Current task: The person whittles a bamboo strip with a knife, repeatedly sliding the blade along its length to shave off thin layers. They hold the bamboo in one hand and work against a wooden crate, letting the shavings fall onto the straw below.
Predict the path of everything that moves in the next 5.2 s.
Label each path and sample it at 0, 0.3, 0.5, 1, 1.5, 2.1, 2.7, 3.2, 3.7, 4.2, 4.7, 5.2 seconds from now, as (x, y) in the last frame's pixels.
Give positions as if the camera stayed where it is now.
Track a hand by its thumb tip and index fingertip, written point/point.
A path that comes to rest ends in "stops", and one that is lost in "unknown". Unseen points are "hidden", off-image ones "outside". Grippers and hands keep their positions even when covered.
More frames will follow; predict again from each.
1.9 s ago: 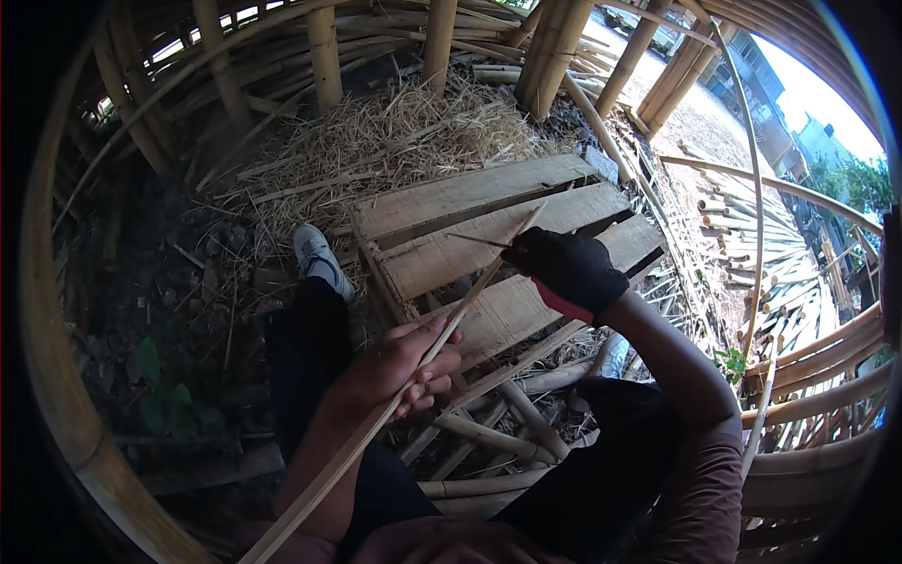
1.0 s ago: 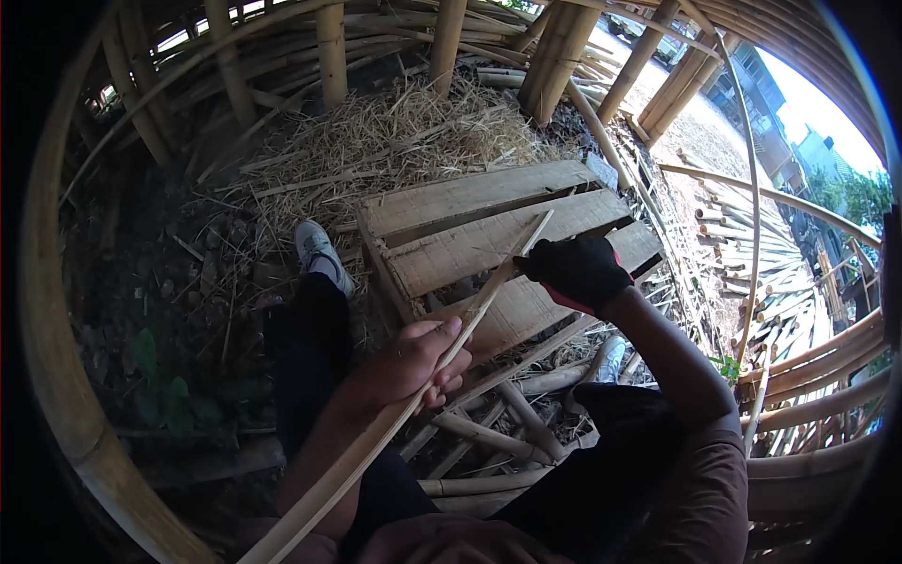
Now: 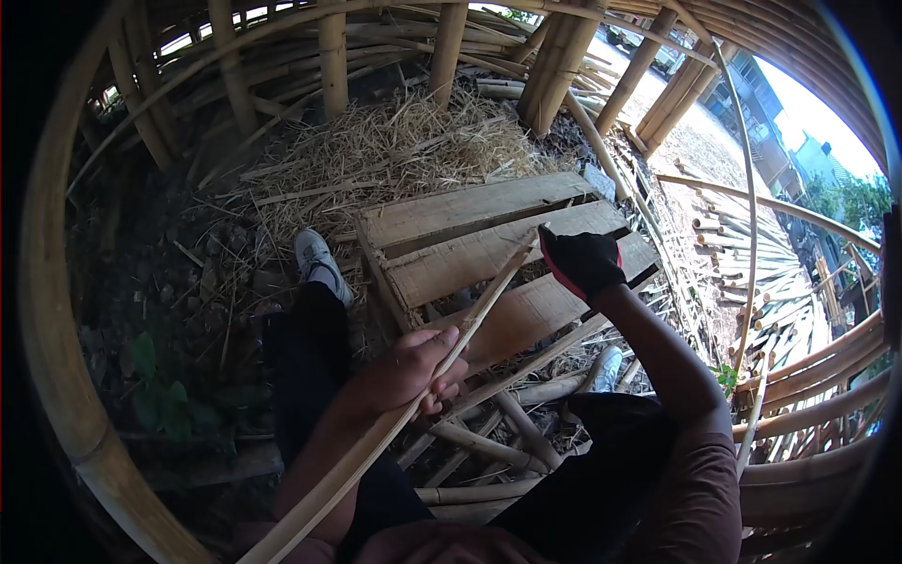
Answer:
long thin bamboo strip: (421, 393) (421, 395) (420, 393) (415, 383) (409, 378) (405, 382) (413, 389) stops
knife: (537, 240) (552, 230) (535, 236) (571, 222) (480, 289) (498, 269) (494, 284) (502, 266) (527, 239) (559, 224) (598, 212) (584, 216)
left hand: (458, 324)/(465, 358) (458, 326)/(469, 357) (457, 323)/(468, 354) (448, 321)/(466, 347) (437, 324)/(453, 345) (441, 331)/(451, 344) (446, 322)/(459, 351) stops
right hand: (541, 241)/(551, 253) (553, 225)/(570, 250) (541, 238)/(551, 250) (575, 227)/(587, 243) (503, 294)/(483, 285) (518, 276)/(500, 269) (516, 287)/(513, 279) (526, 270)/(526, 264) (545, 246)/(545, 243) (559, 231)/(573, 241) (596, 216)/(602, 235) (592, 227)/(593, 223)

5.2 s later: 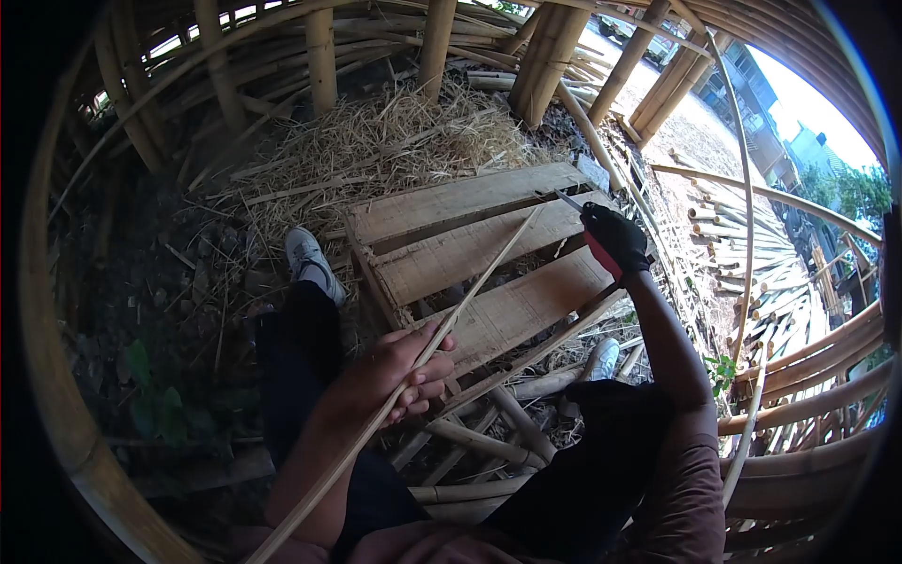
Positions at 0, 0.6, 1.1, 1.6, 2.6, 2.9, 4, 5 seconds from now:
knife: (578, 207) (578, 204) (568, 232) (582, 213) (643, 225) (594, 212) (492, 259) (498, 238)
right hand: (585, 218)/(587, 214) (585, 221)/(588, 223) (586, 243)/(587, 243) (599, 228)/(591, 219) (648, 234)/(650, 237) (606, 224)/(607, 225) (503, 274)/(508, 266) (512, 231)/(530, 268)

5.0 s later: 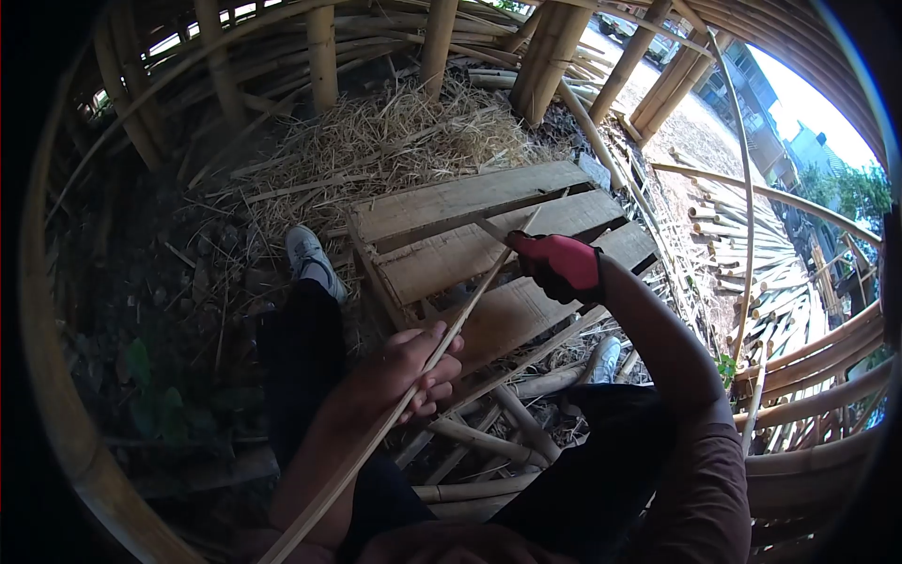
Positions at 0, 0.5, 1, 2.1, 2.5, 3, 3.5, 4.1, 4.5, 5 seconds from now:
knife: (503, 237) (513, 232) (502, 238) (512, 225) (493, 250) (486, 256) (475, 261) (477, 261) (460, 276) (466, 273)
right hand: (517, 230)/(535, 267) (524, 227)/(539, 266) (515, 230)/(533, 272) (521, 224)/(533, 269) (508, 236)/(523, 284) (503, 241)/(520, 290) (491, 246)/(509, 299) (489, 249)/(506, 303) (479, 262)/(495, 318) (478, 262)/(493, 320)

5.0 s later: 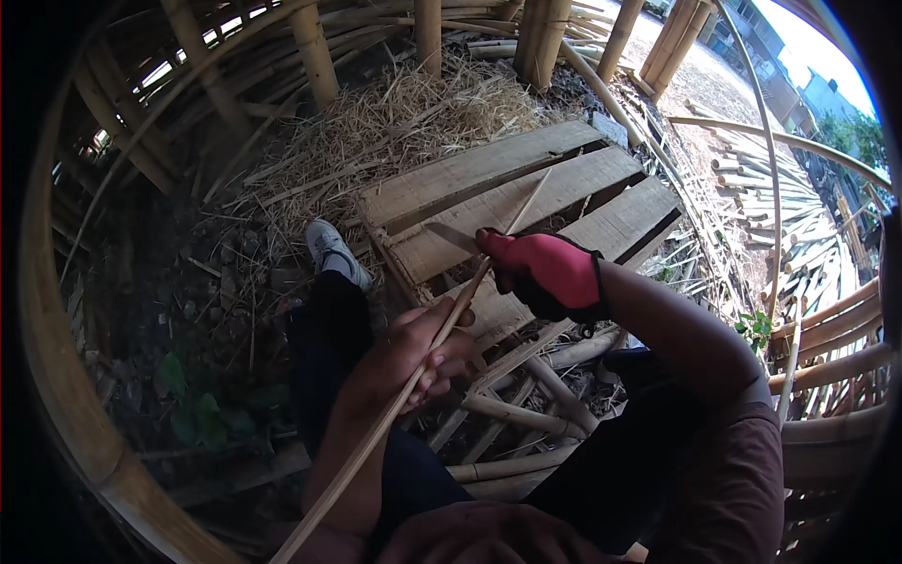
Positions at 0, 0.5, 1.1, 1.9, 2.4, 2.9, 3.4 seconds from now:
knife: (472, 245) (462, 257) (471, 247) (450, 272) (480, 230) (482, 243) (481, 287)
right hand: (483, 232)/(506, 291) (472, 247)/(497, 308) (471, 246)/(496, 310) (478, 248)/(496, 309) (492, 224)/(493, 287) (506, 256)/(502, 246) (506, 304)/(496, 294)

